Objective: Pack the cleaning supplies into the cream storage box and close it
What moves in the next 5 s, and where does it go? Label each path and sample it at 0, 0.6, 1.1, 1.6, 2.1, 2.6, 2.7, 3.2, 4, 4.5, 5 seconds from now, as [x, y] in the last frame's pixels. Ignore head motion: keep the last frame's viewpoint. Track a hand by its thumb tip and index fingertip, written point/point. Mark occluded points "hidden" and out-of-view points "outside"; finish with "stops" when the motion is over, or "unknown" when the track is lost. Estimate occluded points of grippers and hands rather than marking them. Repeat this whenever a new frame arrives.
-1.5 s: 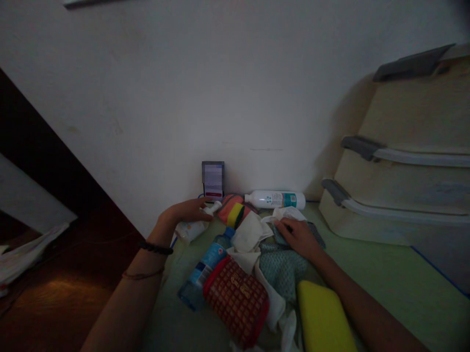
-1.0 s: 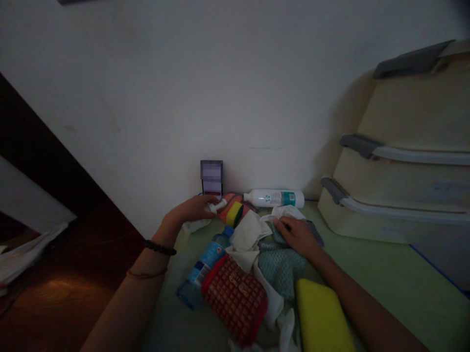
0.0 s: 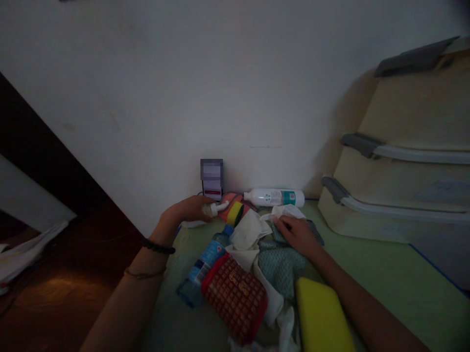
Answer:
clear pump bottle with white label: [193, 221] [194, 219] [202, 211] stops
blue bottle: [203, 266] [203, 266] [203, 266] [203, 266] [203, 266] [191, 252] [198, 240] [200, 247] stops
red patterned pouch: [234, 297] [234, 297] [234, 297] [241, 297] [230, 287] [226, 284] [226, 284] [226, 284] [226, 277] [228, 283] [224, 277]
large yellow sponge: [322, 317] [322, 317] [322, 317] [311, 329] [284, 290] [285, 288] [286, 289] [286, 289] [283, 283] [288, 280] [289, 280]
white rubber glove: [281, 334] [281, 334] [281, 334] [281, 334] [281, 334] [281, 334] [281, 334] [281, 334] [281, 334] [281, 334] [245, 348]
teal scouring cloth: [280, 267] [280, 267] [280, 267] [274, 258] [261, 241] [259, 240] [259, 242] [259, 243] [261, 238] stops
left hand: [211, 221]/[217, 205] [219, 214]/[219, 201] [230, 210]/[232, 200] [240, 338]/[264, 289] [221, 317]/[246, 266] [208, 247]/[213, 224] [208, 245]/[215, 224] [227, 268]/[236, 247] [225, 301]/[242, 257] [240, 321]/[252, 273] [257, 324]/[265, 335]
right hand: [274, 220]/[279, 233] [274, 220]/[280, 234] [275, 223]/[279, 234] [281, 323]/[268, 273] [261, 274]/[257, 248] [262, 274]/[257, 249] [262, 273]/[258, 249] [262, 273]/[257, 249] [266, 261]/[262, 244] [276, 250]/[270, 233] [281, 241]/[277, 231]

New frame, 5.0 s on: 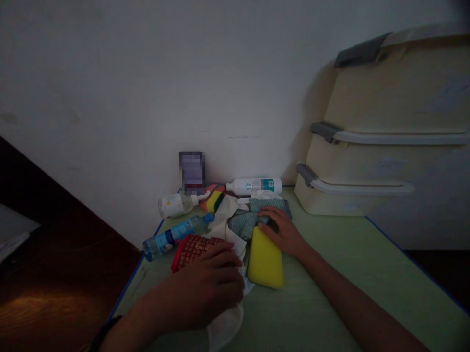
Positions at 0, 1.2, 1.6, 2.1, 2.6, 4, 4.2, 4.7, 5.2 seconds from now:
white rubber glove: [225, 322] [233, 231] [244, 198] [244, 229] [239, 233] [229, 234] stops
teal scouring cloth: [271, 207] [266, 211] [272, 211] [254, 206] [264, 214] stops
cream storage box with white lid and grey latches: [400, 83] [400, 83] [400, 83] [400, 83] [400, 83] [400, 83] [400, 83] [424, 88] [411, 91]
left hand: [236, 299]/[243, 308] [239, 216]/[244, 217] [232, 198]/[232, 192] [235, 246]/[240, 234] [217, 283]/[231, 248] [245, 208]/[244, 211] [276, 163]/[273, 172] [402, 84]/[375, 34] [378, 40]/[388, 52]
right hand: [260, 226]/[257, 218] [262, 222]/[261, 212] [274, 207]/[270, 203] [269, 217]/[260, 204] [259, 226]/[256, 228] [295, 195]/[290, 193] [354, 156]/[348, 150] outside outside

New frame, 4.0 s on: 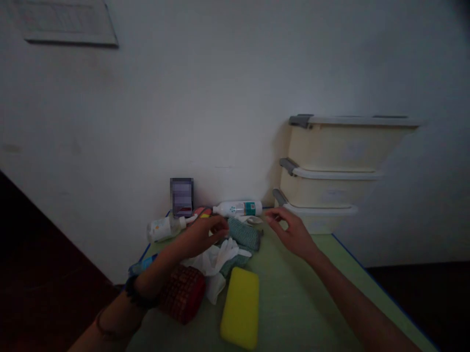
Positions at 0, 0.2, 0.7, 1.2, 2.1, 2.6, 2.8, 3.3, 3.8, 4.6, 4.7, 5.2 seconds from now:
cream storage box with white lid and grey latches: [347, 144] [347, 144] [345, 143] [341, 143] [260, 173] [253, 195] [254, 202] [244, 207] [244, 217] [249, 230] stops
left hand: [228, 230]/[228, 234] [251, 193]/[250, 199] [326, 143]/[307, 114] [308, 118]/[319, 122] [174, 154]/[198, 148] [182, 184]/[181, 169] unknown
right hand: [269, 219]/[265, 216] [305, 189]/[302, 184] [409, 135]/[432, 122] [458, 106]/[385, 123] [368, 143]/[308, 136] [312, 169]/[285, 163] [301, 173]/[282, 172] [275, 192]/[271, 192] unknown

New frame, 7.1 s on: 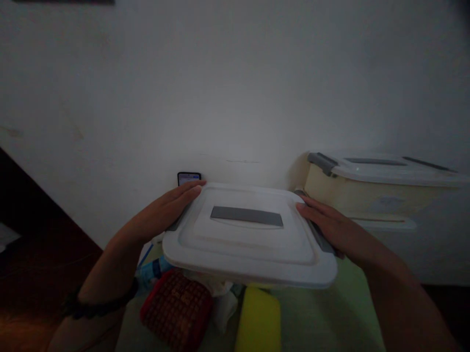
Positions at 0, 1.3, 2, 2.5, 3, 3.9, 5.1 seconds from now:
cream storage box with white lid and grey latches: [248, 235] [240, 239] [239, 239] [238, 239] [238, 238] stops
left hand: [200, 188]/[207, 183] [237, 226]/[246, 218] [235, 223]/[245, 217] [236, 225]/[242, 206] [235, 225]/[241, 207] unknown
right hand: [295, 204]/[289, 203] [286, 208]/[275, 203] [286, 209]/[274, 206] [285, 211]/[273, 210] [285, 212]/[274, 212] [286, 213]/[275, 210] [292, 218]/[276, 204]

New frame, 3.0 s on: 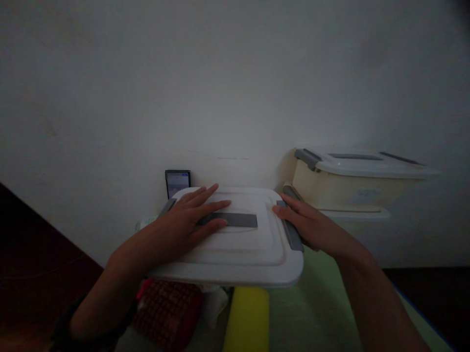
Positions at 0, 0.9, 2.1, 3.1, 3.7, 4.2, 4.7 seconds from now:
cream storage box with white lid and grey latches: [226, 236] [226, 236] [224, 235] [229, 241] [239, 234] [256, 234] [263, 243]
right hand: [272, 208]/[261, 208] [273, 209]/[263, 206] [279, 213]/[265, 200] [262, 213]/[265, 195] [274, 206]/[266, 195] [292, 195]/[283, 188] [288, 207]/[277, 199]

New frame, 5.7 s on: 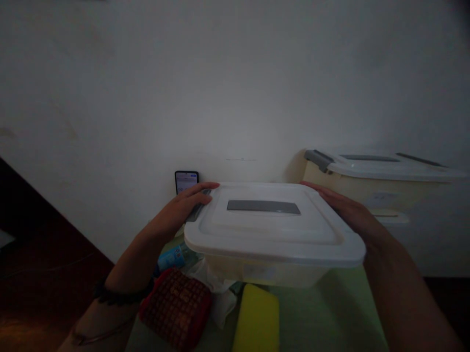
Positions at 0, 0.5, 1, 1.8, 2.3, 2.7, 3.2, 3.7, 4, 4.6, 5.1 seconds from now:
cream storage box with white lid and grey latches: [269, 232] [268, 243] [262, 246] [261, 246] [262, 246] [261, 246] [261, 247] [261, 246] [264, 247] [261, 246] [260, 248]
left hand: [213, 195]/[218, 187] [216, 201]/[224, 195] [215, 206]/[224, 201] [215, 207]/[219, 199] [217, 206]/[220, 199] [216, 206]/[220, 199] [216, 206]/[219, 201] [213, 206]/[220, 201] [209, 205]/[220, 204] [236, 234]/[241, 217] [237, 242]/[234, 212]
right hand: [313, 193]/[303, 186] [296, 202]/[285, 200] [291, 208]/[280, 204] [280, 223]/[269, 213] [279, 226]/[267, 214] [278, 225]/[267, 213] [279, 224]/[268, 212] [278, 224]/[268, 212] [280, 223]/[269, 211] [276, 226]/[266, 217] [264, 229]/[263, 223]

